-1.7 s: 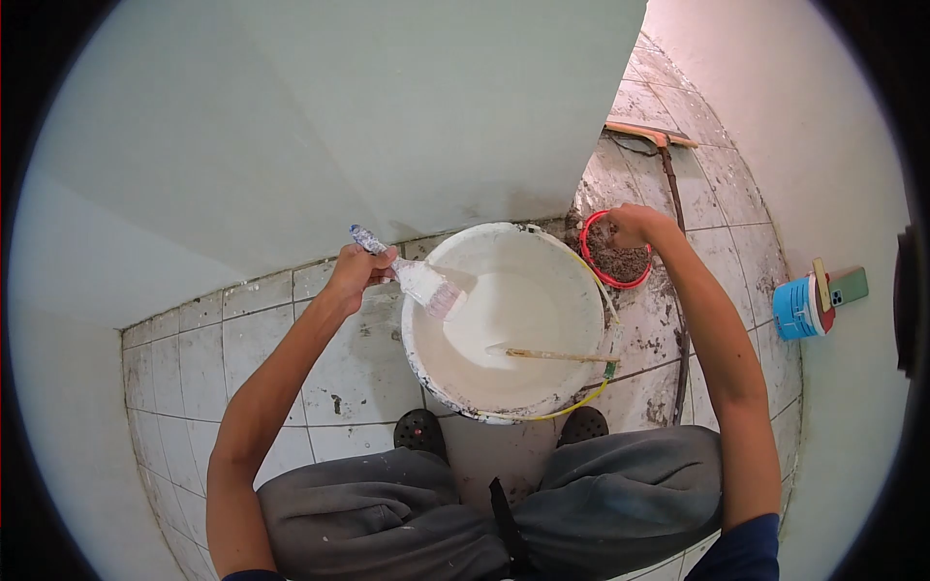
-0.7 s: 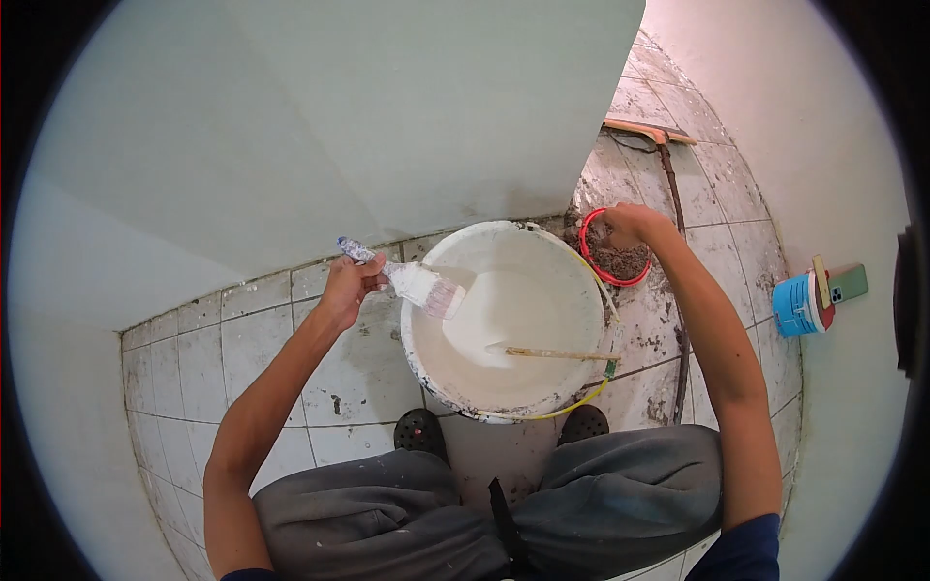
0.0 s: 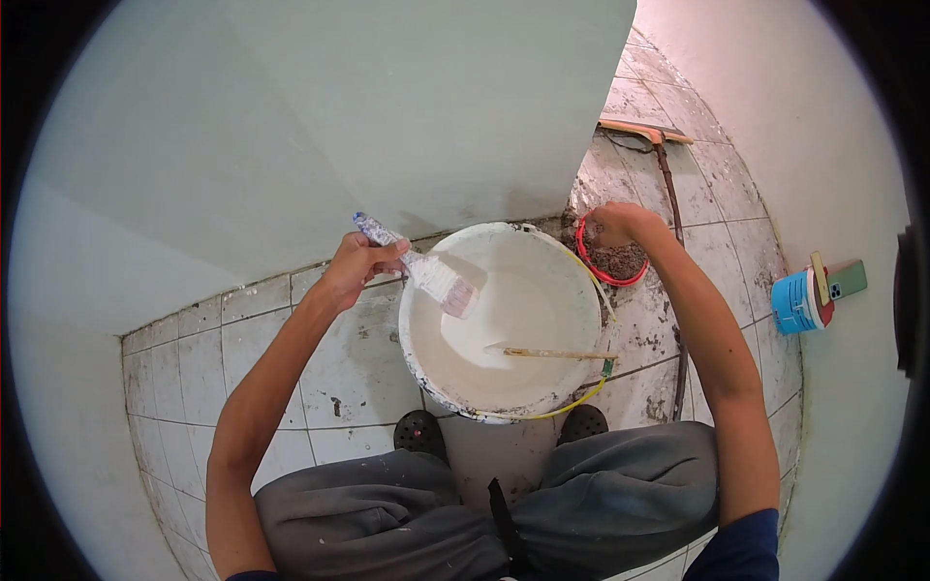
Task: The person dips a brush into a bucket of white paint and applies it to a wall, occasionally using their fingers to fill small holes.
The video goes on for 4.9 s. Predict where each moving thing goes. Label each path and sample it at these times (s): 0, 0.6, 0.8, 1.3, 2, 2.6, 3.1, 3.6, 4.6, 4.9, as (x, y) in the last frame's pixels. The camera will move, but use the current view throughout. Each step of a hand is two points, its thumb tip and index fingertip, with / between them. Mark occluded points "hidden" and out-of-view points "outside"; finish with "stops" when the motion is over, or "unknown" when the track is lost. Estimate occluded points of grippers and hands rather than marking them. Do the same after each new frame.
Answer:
paintbrush with blue handle: (417, 266) (417, 267) (419, 267) (421, 264) (426, 257) (318, 211) hidden hidden outside (279, 126)
left hand: (404, 242)/(400, 252) (405, 231)/(399, 253) (402, 230)/(399, 252) (400, 228)/(401, 252) (414, 238)/(414, 248) (286, 187)/(295, 198) unknown
right hand: (597, 248)/(595, 230) (609, 244)/(599, 232) (610, 244)/(599, 233) (605, 243)/(592, 228) (555, 164)/(552, 154) outside outside outside unknown

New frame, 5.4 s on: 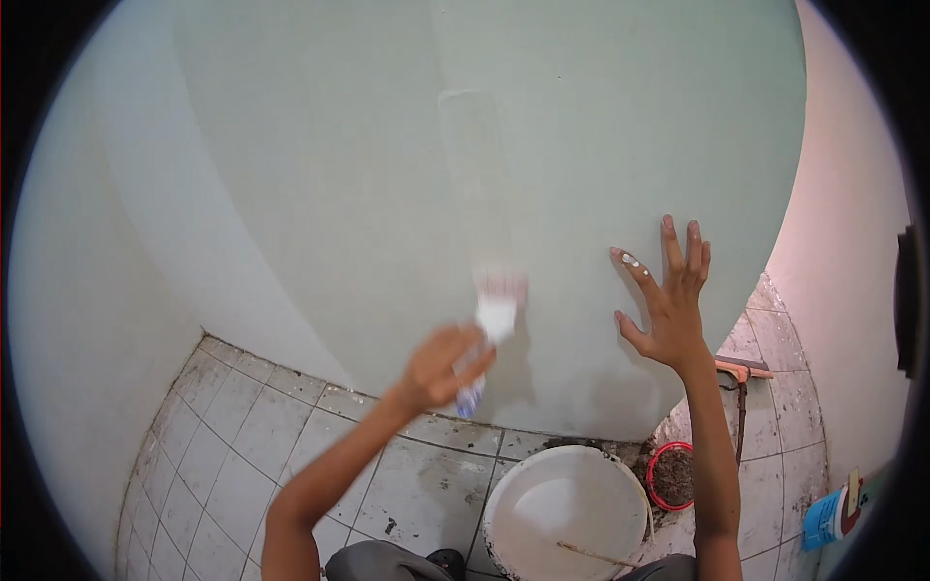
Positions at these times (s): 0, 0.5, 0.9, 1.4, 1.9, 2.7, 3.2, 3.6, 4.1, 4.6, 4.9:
paintbrush with blue handle: (490, 331) (441, 184) (498, 402) (492, 378) (463, 297) (482, 360) (480, 332) (404, 103) (440, 166) (497, 413) (433, 241)
left hand: (480, 360)/(490, 351) (449, 226)/(450, 197) (494, 420)/(499, 415) (487, 401)/(491, 392) (467, 322)/(464, 309) (481, 385)/(482, 375) (480, 354)/(483, 339) (410, 134)/(407, 110) (443, 192)/(445, 170) (494, 426)/(501, 419) (440, 277)/(441, 256)

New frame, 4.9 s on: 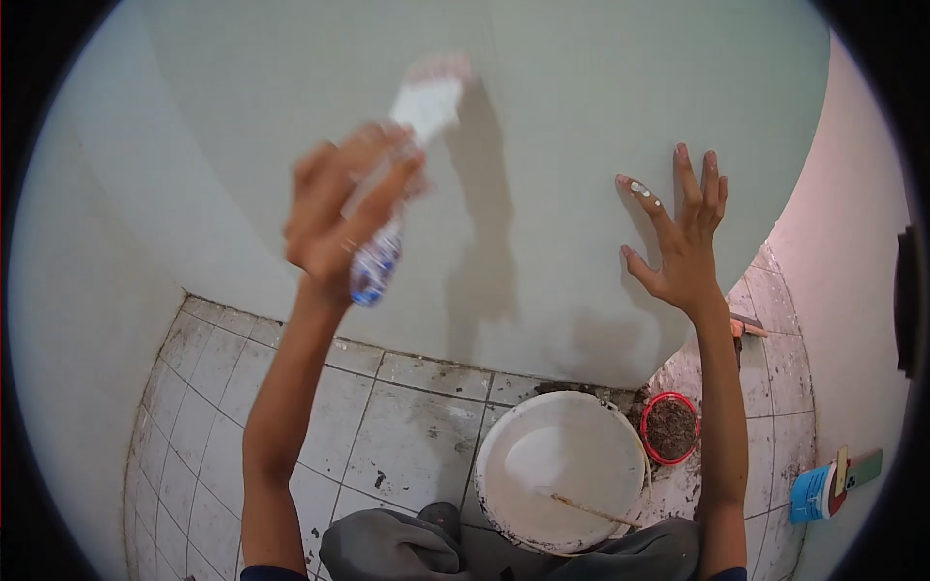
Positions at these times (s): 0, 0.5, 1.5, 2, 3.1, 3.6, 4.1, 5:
paintbrush with blue handle: (413, 145) (486, 366) (456, 295) (481, 348) (487, 348) (485, 344) (582, 445) (548, 416)
left hand: (421, 189)/(422, 162) (488, 380)/(490, 370) (462, 316)/(461, 305) (479, 364)/(484, 356) (483, 370)/(489, 362) (482, 347)/(484, 340) (582, 458)/(579, 450) (550, 401)/(546, 403)

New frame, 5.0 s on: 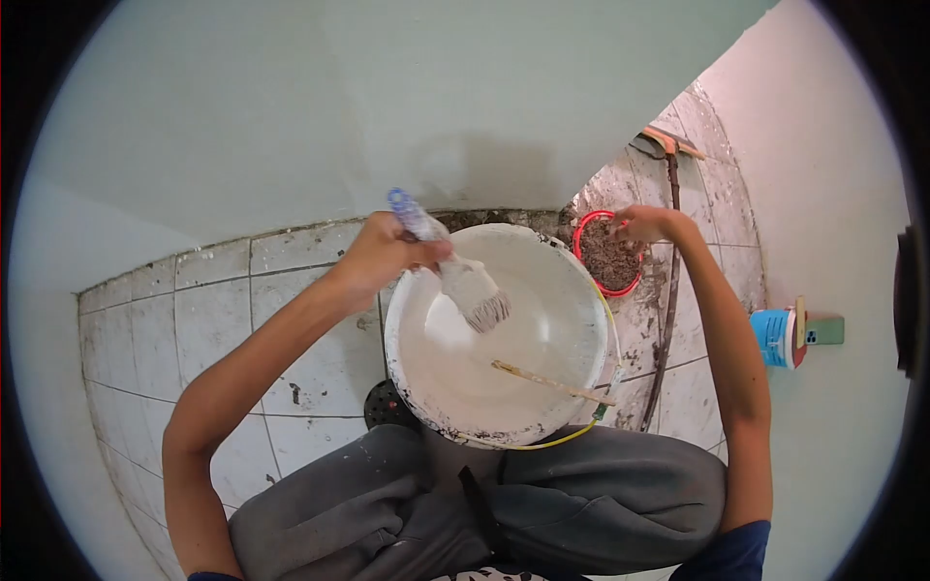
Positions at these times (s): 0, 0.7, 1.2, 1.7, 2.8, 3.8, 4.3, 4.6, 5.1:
paintbrush with blue handle: (452, 267) (406, 266) (404, 272) (406, 264) (407, 270) (406, 292) (348, 282) (354, 247) (311, 202)
left hand: (449, 245)/(445, 249) (393, 234)/(387, 244) (390, 233)/(385, 252) (392, 225)/(382, 247) (385, 235)/(380, 257) (359, 298)/(371, 297) (335, 316)/(343, 313) (355, 270)/(360, 273) (311, 242)/(322, 237)
right hand: (616, 236)/(615, 234) (635, 232)/(635, 228) (640, 233)/(640, 229) (640, 238)/(638, 231) (636, 235)/(637, 227) (611, 189)/(608, 180) (565, 123)/(541, 91) (558, 134)/(532, 97) (561, 135)/(531, 99)

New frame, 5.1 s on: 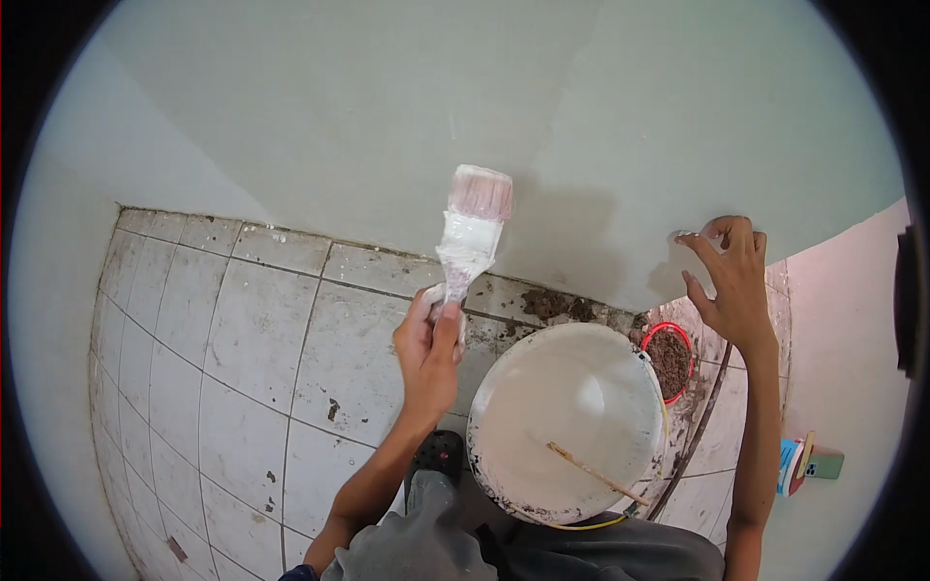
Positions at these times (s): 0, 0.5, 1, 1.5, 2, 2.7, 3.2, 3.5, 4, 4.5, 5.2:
paintbrush with blue handle: (464, 259) (460, 311) (455, 294) (455, 291) (459, 303) (452, 307) (439, 311) (444, 306) (434, 313) (446, 288) (453, 298)
left hand: (453, 300)/(463, 298) (453, 334)/(459, 340) (449, 326)/(458, 329) (449, 320)/(458, 322) (455, 318)/(461, 323) (447, 328)/(454, 331) (433, 331)/(441, 333) (436, 324)/(443, 330) (428, 331)/(436, 336) (441, 309)/(448, 314) (445, 324)/(453, 327)

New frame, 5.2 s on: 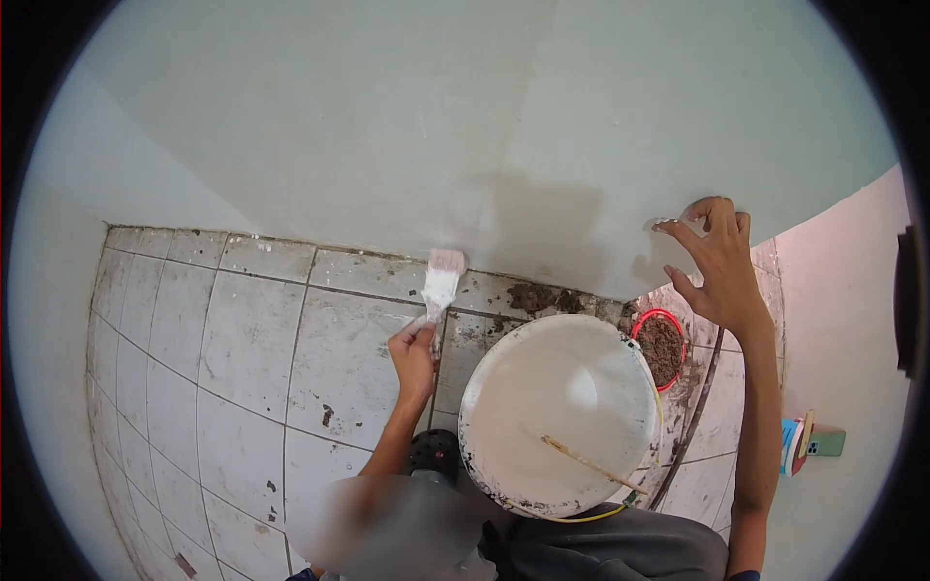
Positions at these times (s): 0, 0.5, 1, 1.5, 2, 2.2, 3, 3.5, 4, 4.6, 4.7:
paintbrush with blue handle: (437, 296) (398, 171) (440, 299) (428, 145) (446, 196) (393, 74) (432, 161) (417, 221) (419, 280) hidden outside
left hand: (431, 323)/(439, 326) (385, 227)/(403, 218) (431, 317)/(437, 325) (414, 202)/(423, 203) (426, 241)/(433, 247) (369, 169)/(399, 172) (415, 219)/(423, 226) (403, 253)/(408, 253) (410, 303)/(415, 312) unknown
right hand: (679, 273)/(670, 229) (681, 272)/(675, 232) (690, 273)/(684, 237) (686, 271)/(683, 237) (687, 270)/(683, 237) (685, 269)/(683, 236) (686, 270)/(681, 237) (686, 271)/(681, 236) (684, 272)/(681, 238) (692, 261)/(685, 238) (694, 262)/(687, 241)

